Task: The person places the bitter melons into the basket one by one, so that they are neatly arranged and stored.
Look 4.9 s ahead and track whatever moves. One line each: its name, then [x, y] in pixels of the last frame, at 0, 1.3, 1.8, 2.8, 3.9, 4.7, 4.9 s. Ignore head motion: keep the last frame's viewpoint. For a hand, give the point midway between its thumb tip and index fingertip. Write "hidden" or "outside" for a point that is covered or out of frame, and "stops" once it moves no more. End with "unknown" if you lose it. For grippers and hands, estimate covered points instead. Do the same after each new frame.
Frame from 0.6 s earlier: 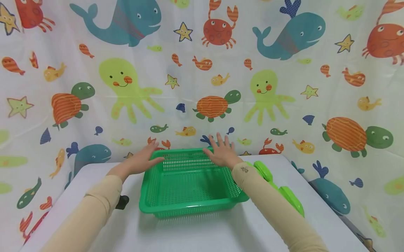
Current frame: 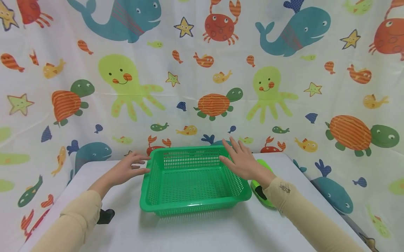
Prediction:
green bitter melon: [293, 202] [293, 202] [293, 202] [292, 200] [286, 171] [241, 159] [232, 157]
right hand: [219, 149] [268, 173] [279, 185] [284, 195] [284, 164] [237, 152] [227, 150]

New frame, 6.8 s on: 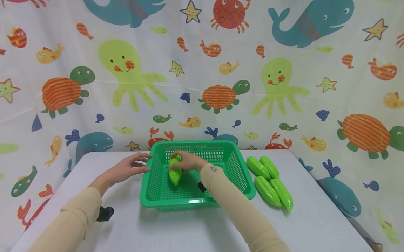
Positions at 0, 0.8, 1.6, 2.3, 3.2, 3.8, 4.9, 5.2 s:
green bitter melon: [175, 170] [167, 175] stops
right hand: [166, 164] [159, 168] [158, 167] [160, 163] [188, 151] [232, 150] [276, 177] [276, 186]

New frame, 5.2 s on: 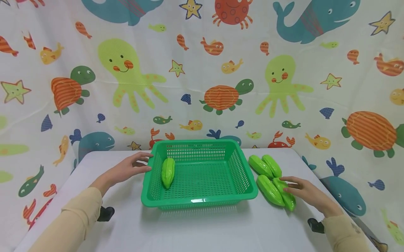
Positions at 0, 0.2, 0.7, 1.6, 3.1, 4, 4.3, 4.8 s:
green bitter melon: [285, 194] [284, 194] [284, 195] [287, 182] [239, 142] [223, 140] [216, 142] [205, 148]
right hand: [279, 185] [278, 188] [278, 190] [282, 178] [234, 137] [216, 134] [209, 136] [198, 143]

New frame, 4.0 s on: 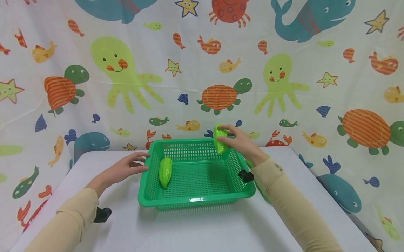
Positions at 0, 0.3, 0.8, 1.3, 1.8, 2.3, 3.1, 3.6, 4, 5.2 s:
green bitter melon: [220, 139] [214, 141] [202, 147] [194, 154] [188, 161] [185, 167] [180, 171] stops
right hand: [214, 134] [207, 135] [195, 142] [185, 150] [178, 158] [175, 163] [170, 168] [169, 168] [169, 168] [193, 152]

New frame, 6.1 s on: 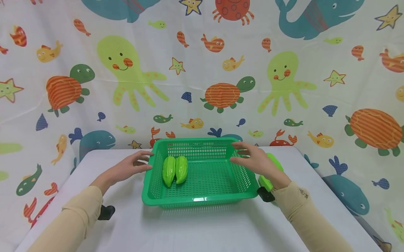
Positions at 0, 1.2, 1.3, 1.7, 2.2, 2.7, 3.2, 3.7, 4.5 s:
green bitter melon: [266, 185] [266, 185] [266, 185] [266, 185] [272, 190] [271, 191] [270, 185] [268, 168] [253, 148]
right hand: [228, 153] [263, 174] [263, 177] [264, 183] [264, 187] [263, 188] [263, 180] [262, 162] [246, 142]

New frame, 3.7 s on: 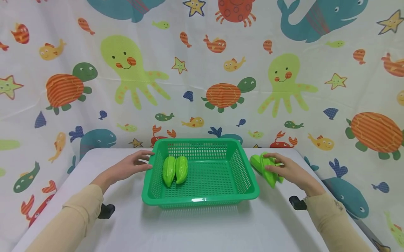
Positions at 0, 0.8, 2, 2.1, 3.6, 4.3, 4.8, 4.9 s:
green bitter melon: [268, 169] [254, 149] [218, 147] [216, 148] [196, 170] stops
right hand: [262, 163] [247, 143] [209, 141] [207, 142] [187, 164] [186, 165] [186, 163] [186, 161]

